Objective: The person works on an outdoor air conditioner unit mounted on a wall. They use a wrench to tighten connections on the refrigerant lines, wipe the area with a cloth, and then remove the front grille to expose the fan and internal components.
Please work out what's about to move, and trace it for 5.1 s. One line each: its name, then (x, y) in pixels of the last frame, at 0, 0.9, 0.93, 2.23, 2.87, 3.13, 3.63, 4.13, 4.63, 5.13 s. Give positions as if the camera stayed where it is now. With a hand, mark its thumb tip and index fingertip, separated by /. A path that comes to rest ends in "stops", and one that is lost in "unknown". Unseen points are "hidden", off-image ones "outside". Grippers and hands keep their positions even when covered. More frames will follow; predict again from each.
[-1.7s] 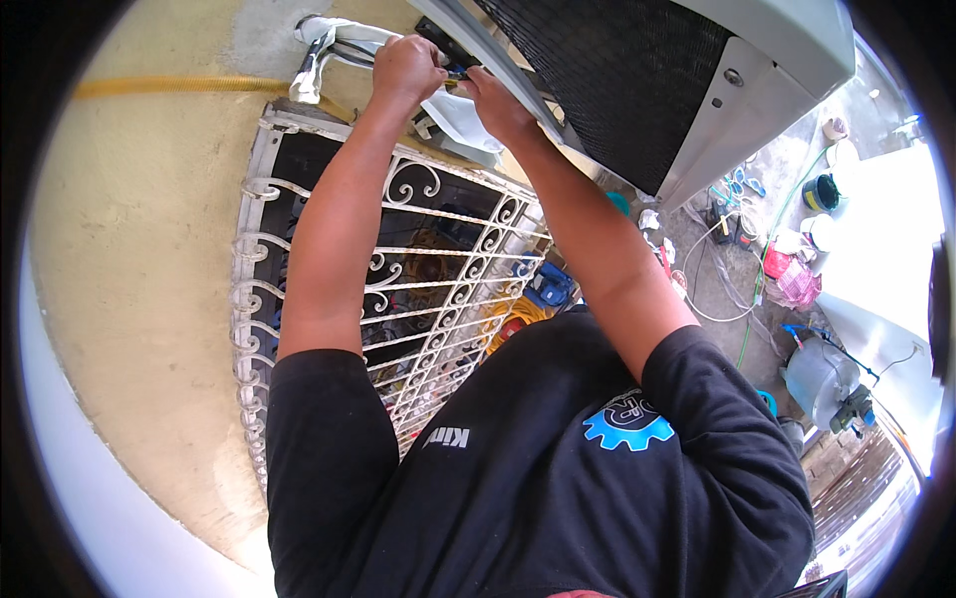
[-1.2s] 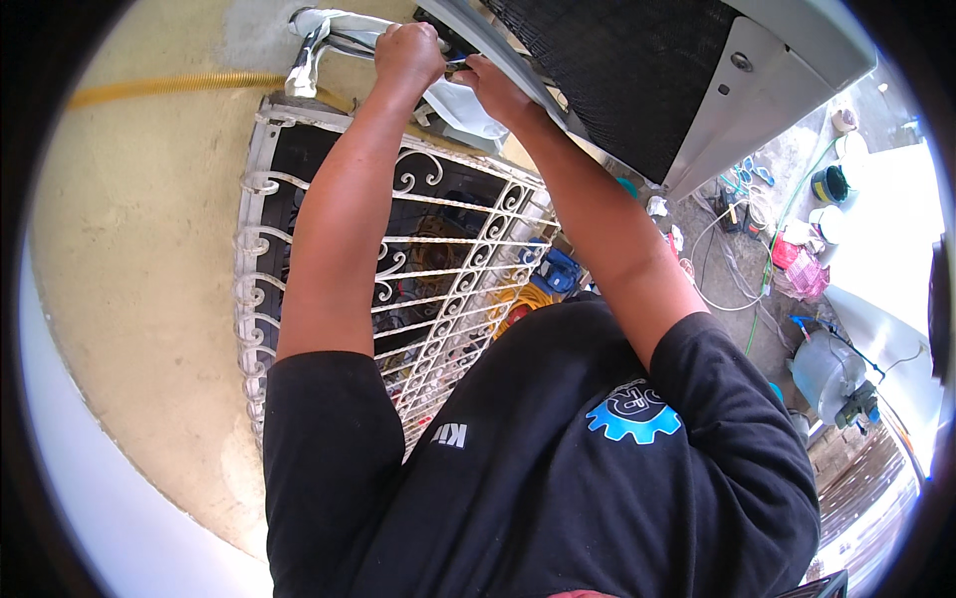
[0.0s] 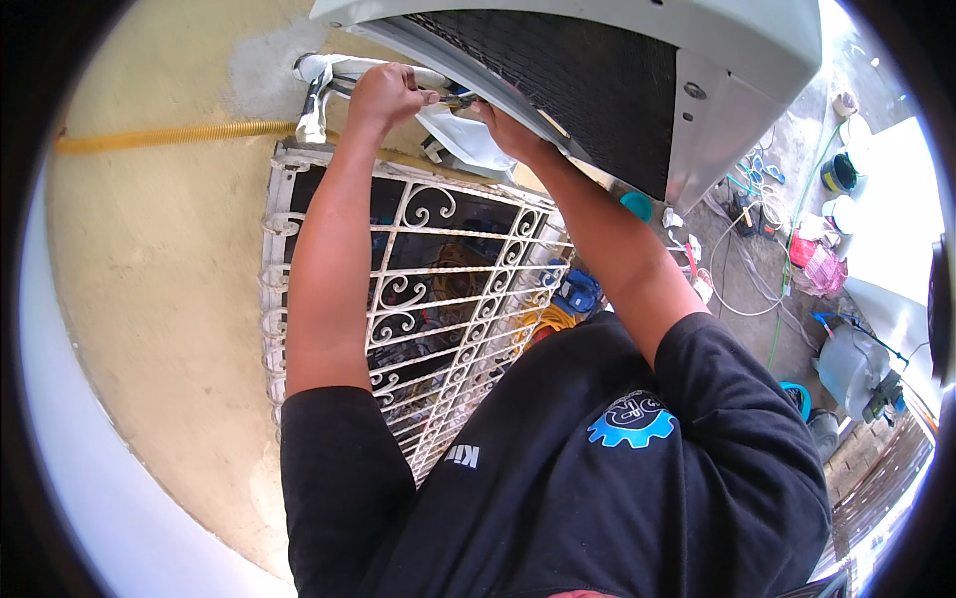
right hand: (476, 102)/(481, 86) (474, 105)/(483, 94) (474, 104)/(482, 92) (466, 97)/(461, 100) (467, 98)/(459, 102) (461, 96)/(455, 105) (458, 88)/(453, 106) (450, 88)/(447, 109) (455, 86)/(455, 108) (464, 82)/(455, 107)

